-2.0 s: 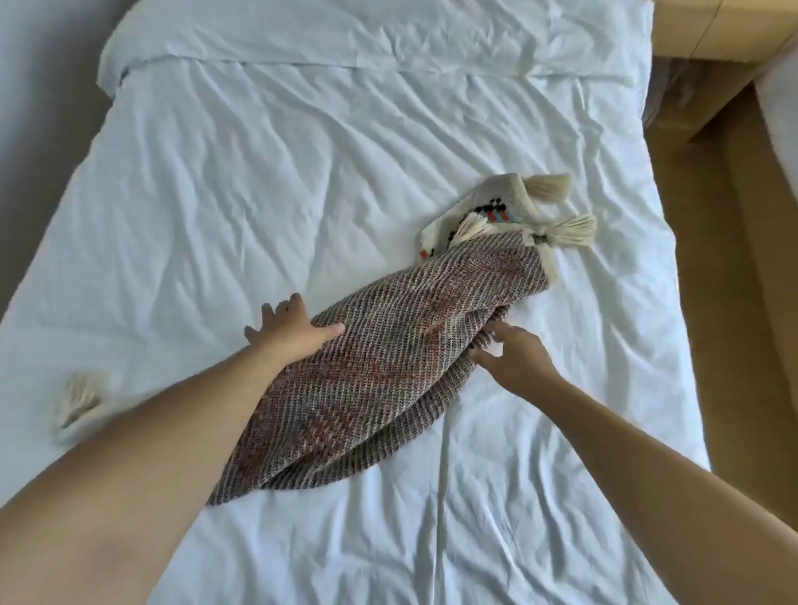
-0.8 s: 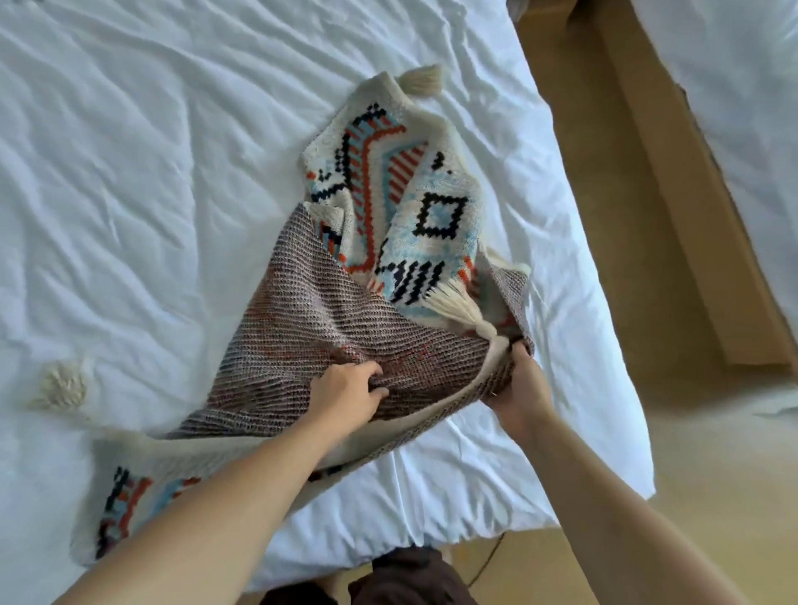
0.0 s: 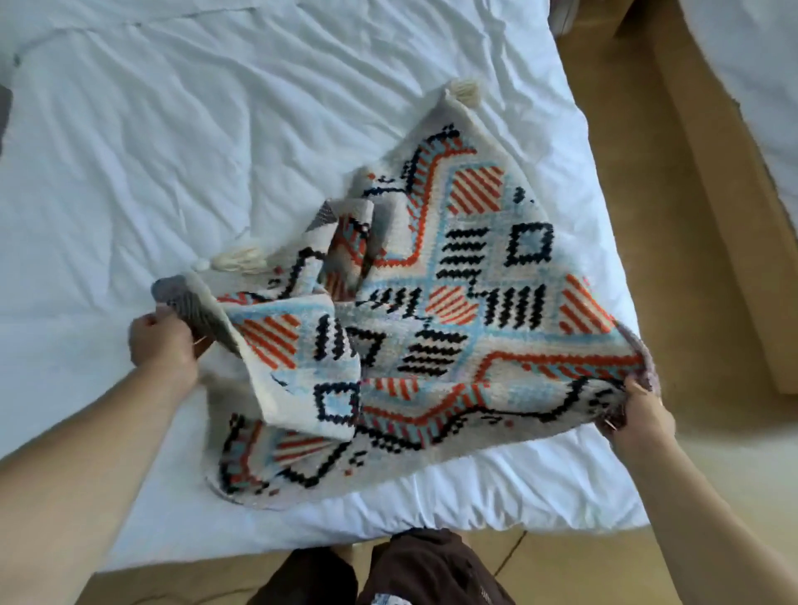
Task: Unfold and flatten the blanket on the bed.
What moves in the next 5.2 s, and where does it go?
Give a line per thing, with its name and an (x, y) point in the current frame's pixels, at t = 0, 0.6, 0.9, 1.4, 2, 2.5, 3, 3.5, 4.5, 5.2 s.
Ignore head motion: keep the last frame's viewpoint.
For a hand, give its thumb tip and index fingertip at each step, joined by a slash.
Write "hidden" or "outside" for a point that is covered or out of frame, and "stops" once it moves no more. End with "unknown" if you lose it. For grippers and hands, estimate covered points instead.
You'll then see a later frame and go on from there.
patterned knit blanket with tassels: (418, 318) (384, 318) (362, 319) (133, 345) (93, 322) (149, 327) (167, 335) (239, 332) (236, 344) (208, 331)
left hand: (167, 301)/(184, 309) (292, 465)/(233, 428) (236, 426)/(207, 422) outside outside outside (221, 440)/(212, 434) (452, 462)/(464, 453) (492, 494)/(477, 430) (266, 323)/(283, 332)
right hand: (615, 378)/(618, 376) (366, 421)/(392, 442) (253, 366)/(258, 315) outside (28, 395)/(47, 381) (174, 495)/(167, 504) (325, 417)/(340, 404) (463, 404)/(472, 406) (464, 453)/(471, 449) (379, 195)/(389, 210)

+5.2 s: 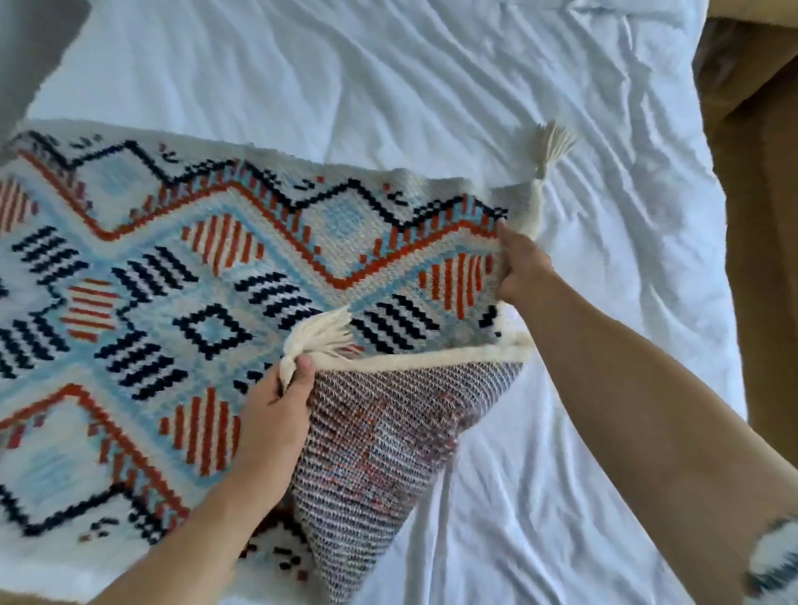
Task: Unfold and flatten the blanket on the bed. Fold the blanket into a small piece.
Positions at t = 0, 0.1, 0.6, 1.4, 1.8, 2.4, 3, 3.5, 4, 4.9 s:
patterned knit blanket with tassels: (231, 334) (198, 330) outside outside outside outside outside outside (21, 243) (21, 415)
left hand: (311, 350)/(328, 366) (242, 342)/(264, 347) outside outside outside outside outside outside outside outside
right hand: (479, 223)/(481, 243) (453, 199)/(453, 215) outside (105, 379)/(182, 362) (65, 515)/(100, 514) (23, 590)/(68, 565) outside outside (119, 209)/(192, 222) (113, 540)/(147, 537)

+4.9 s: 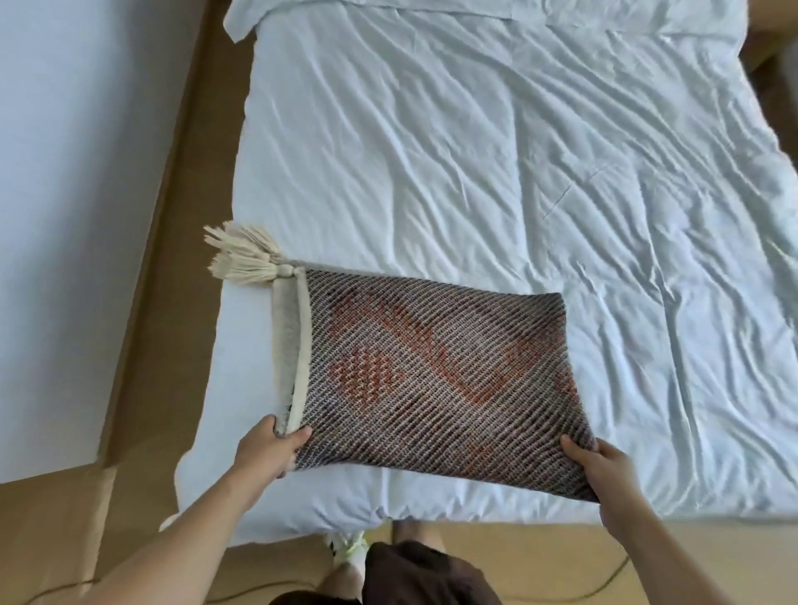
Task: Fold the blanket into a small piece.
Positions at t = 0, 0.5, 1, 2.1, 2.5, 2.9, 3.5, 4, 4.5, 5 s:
patterned knit blanket with tassels: (430, 380) (436, 390) (396, 379) (352, 373) (364, 378) (361, 384) (371, 380) (367, 379) (360, 376) (371, 369)
left hand: (309, 428)/(293, 436) (379, 417)/(351, 390) (388, 360)/(372, 343) (303, 433)/(248, 438) (361, 316)/(337, 284) (380, 332)/(374, 281) (366, 314)/(356, 293) (368, 305)/(370, 273) (356, 444)/(347, 462) (346, 426)/(336, 417)
right hand: (559, 442)/(562, 441) (544, 399)/(535, 400) (443, 420)/(433, 389) (379, 318)/(417, 282) (397, 419)/(411, 425) (380, 480)/(382, 471) (414, 441)/(410, 441) (374, 460)/(395, 464) (363, 313)/(362, 278) (385, 317)/(387, 297)

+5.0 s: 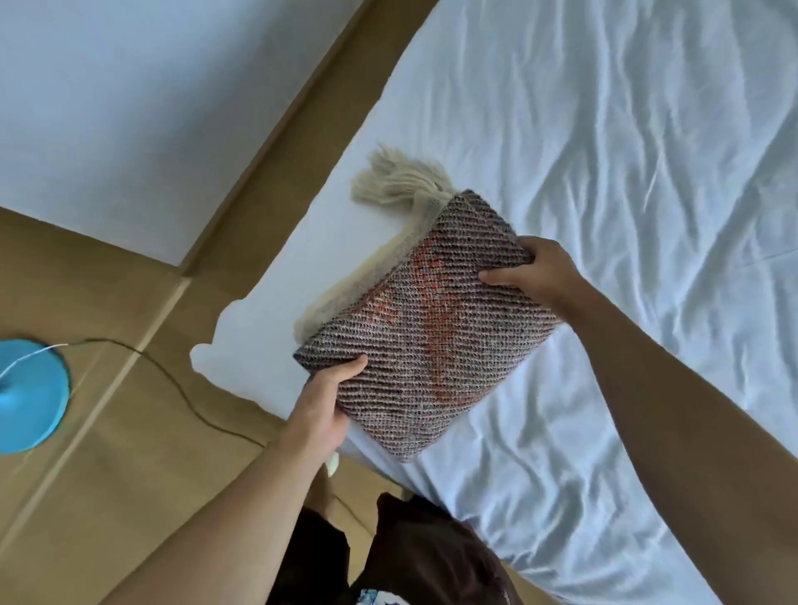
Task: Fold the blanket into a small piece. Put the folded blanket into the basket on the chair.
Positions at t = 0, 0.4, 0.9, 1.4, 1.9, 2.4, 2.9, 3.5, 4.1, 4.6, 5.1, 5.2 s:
patterned knit blanket with tassels: (430, 324) (543, 356) (519, 379) (515, 358) (503, 354) (519, 366) outside hidden hidden hidden hidden hidden
left hand: (376, 365)/(371, 349) (488, 261)/(447, 246) (466, 300)/(462, 291) (459, 291)/(437, 292) (486, 332)/(476, 285) (482, 332)/(449, 326) outside unknown
right hand: (476, 280)/(490, 260) (666, 382)/(669, 382) (625, 387)/(625, 393) (608, 376)/(615, 384) (537, 347)/(577, 327) (602, 379)/(592, 389) outside unknown

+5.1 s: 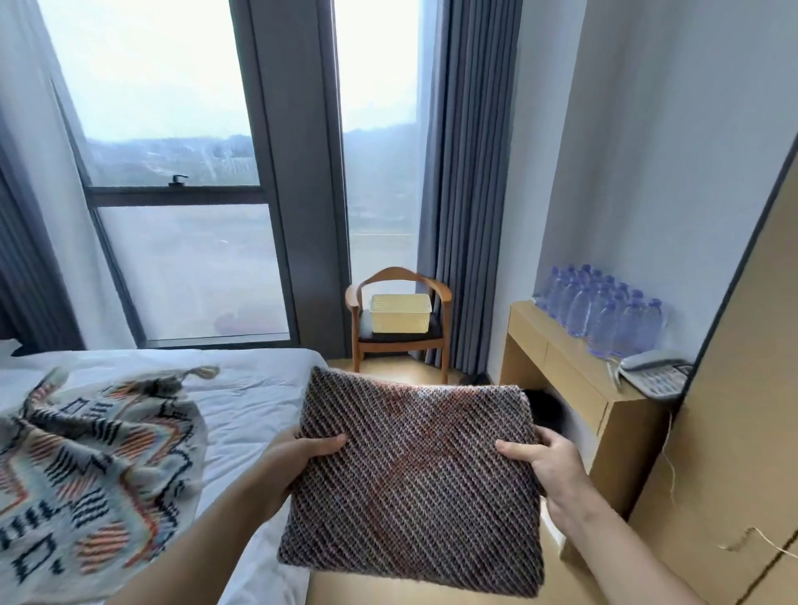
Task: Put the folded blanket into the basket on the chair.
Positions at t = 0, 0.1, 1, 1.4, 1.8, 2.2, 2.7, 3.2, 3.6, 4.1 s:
patterned knit blanket with tassels: (414, 480) (409, 422) (387, 302) (391, 280) (391, 272) (394, 285) (398, 300) (398, 313) (398, 315) (394, 293)
left hand: (349, 447)/(342, 431) (354, 398)/(348, 389) (364, 296)/(362, 297) (370, 279)/(367, 280) (373, 271)/(371, 274) (378, 282)/(378, 284) (380, 298)/(377, 303) (395, 314)/(387, 312) (396, 317)/(387, 314) (372, 285)/(370, 289)
right hand: (493, 449)/(505, 428) (476, 399)/(487, 385) (417, 296)/(426, 292) (414, 278)/(420, 277) (412, 269)/(416, 269) (414, 284)/(416, 285) (417, 298)/(421, 298) (404, 315)/(408, 313) (404, 317)/(409, 314) (393, 288)/(395, 289)

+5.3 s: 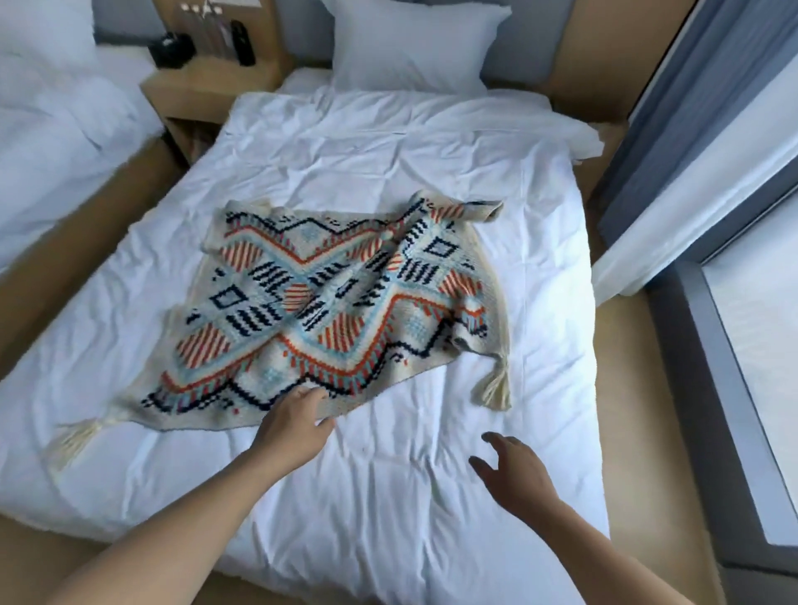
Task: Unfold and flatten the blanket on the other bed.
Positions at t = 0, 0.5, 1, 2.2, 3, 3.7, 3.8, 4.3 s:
patterned knit blanket with tassels: (337, 299) (360, 283) (362, 290) (351, 350) (364, 332) (353, 340) (353, 340) (362, 339)
left hand: (335, 414)/(322, 392) (425, 374)/(418, 343) (384, 410)/(384, 410) (419, 430)/(419, 410) (450, 323)/(451, 299) (339, 449)/(340, 438) (302, 461)/(304, 456) (134, 378)/(147, 379)
right hand: (471, 457)/(484, 435) (486, 344)/(500, 356) (494, 432)/(506, 444) (507, 460)/(510, 454) (560, 266)/(558, 270) (364, 465)/(372, 450) (343, 481)/(349, 469) (266, 432)/(271, 440)

